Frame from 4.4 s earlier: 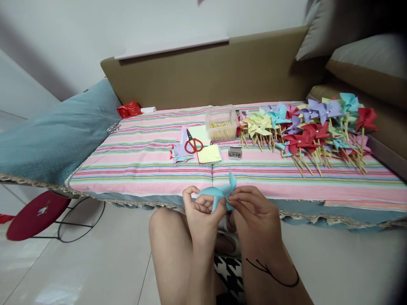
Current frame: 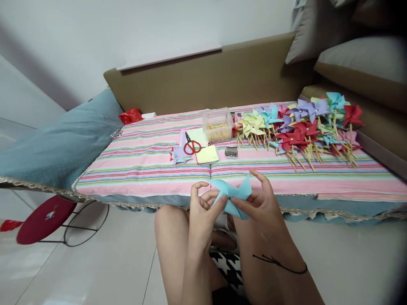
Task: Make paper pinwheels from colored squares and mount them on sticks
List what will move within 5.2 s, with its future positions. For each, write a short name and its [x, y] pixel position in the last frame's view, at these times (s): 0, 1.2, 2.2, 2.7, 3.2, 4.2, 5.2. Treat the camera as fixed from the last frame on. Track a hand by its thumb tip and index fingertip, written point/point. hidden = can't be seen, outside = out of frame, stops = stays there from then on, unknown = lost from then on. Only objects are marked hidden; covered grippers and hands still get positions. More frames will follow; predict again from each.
light blue paper pinwheel: [231, 195] [236, 209] [210, 183] hidden hidden [232, 214] [229, 218]
wooden stick: hidden hidden hidden hidden [212, 117] [238, 206] [233, 210]
left hand: [227, 195]/[208, 186] [238, 208]/[214, 191] [206, 176]/[195, 175] unknown
right hand: [235, 198]/[248, 170] [238, 202]/[253, 175] [217, 123]/[216, 124] unknown

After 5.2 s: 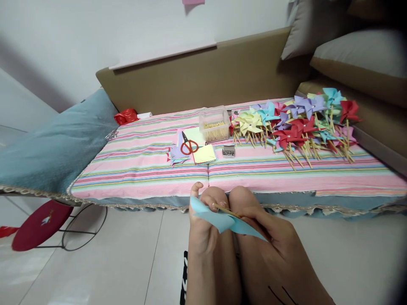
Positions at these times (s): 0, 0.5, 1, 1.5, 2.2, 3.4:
light blue paper pinwheel: [226, 221] [224, 227] [226, 226] [226, 224] [218, 231] [218, 192]
wooden stick: [230, 213] [232, 217] [233, 216] [235, 216] [228, 221] hidden
left hand: [215, 207]/[201, 186] [209, 207]/[198, 187] [214, 211]/[200, 189] [219, 210]/[201, 192] [204, 201]/[201, 194] [213, 191]/[197, 184]

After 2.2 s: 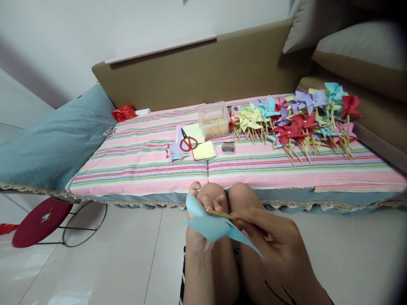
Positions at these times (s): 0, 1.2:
light blue paper pinwheel: [218, 226] [218, 188]
left hand: [203, 197]/[200, 190] [213, 187]/[196, 180]
right hand: [240, 223]/[228, 222] [238, 216]/[229, 211]

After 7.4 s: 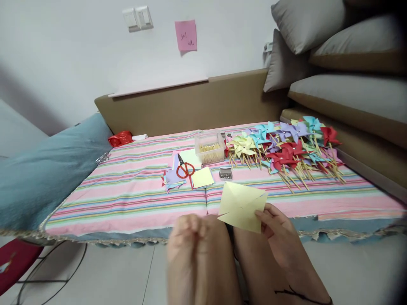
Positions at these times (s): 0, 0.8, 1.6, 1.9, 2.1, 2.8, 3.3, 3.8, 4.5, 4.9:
yellow paper square with diagonal cuts: [242, 206] [251, 223] [254, 226] [255, 227] [255, 227] [255, 226] [248, 221] [245, 212] [246, 227] [249, 228]
left hand: [186, 228]/[192, 223] [222, 239]/[219, 246] [214, 246]/[210, 249] [217, 245]/[212, 251] [217, 244]/[212, 249] [217, 244]/[211, 248] [213, 239]/[217, 255] [218, 228]/[222, 238] [211, 223]/[213, 213] [220, 232]/[215, 232]
right hand: [256, 209]/[253, 205] [269, 228]/[269, 224] [272, 229]/[267, 218] [271, 228]/[266, 218] [271, 229]/[267, 218] [272, 230]/[268, 219] [265, 225]/[264, 220] [259, 220]/[261, 216] [263, 228]/[265, 232] [265, 227]/[266, 231]

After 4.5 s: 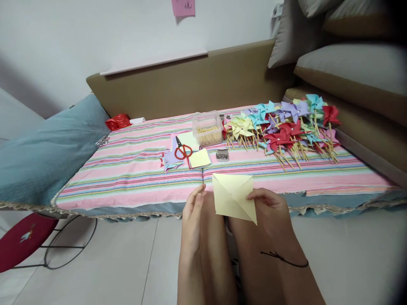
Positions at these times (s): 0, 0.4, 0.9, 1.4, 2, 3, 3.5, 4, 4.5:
yellow paper square with diagonal cuts: [233, 197] [236, 198] [236, 198] [227, 184] [234, 210] [227, 196] [227, 203] [226, 202] [210, 195]
left hand: [201, 194]/[205, 186] [209, 201]/[206, 202] [212, 203]/[207, 209] [204, 195]/[219, 186] [226, 208]/[229, 201] [224, 202]/[211, 202] [226, 206]/[203, 197] [224, 202]/[203, 197] [206, 197]/[188, 200]
right hand: [249, 197]/[250, 200] [251, 197]/[251, 199] [249, 199]/[250, 202] [243, 197]/[243, 193] [235, 202]/[244, 181] [236, 199]/[249, 179] [232, 204]/[244, 179] [232, 201]/[247, 179] [232, 200]/[226, 195]

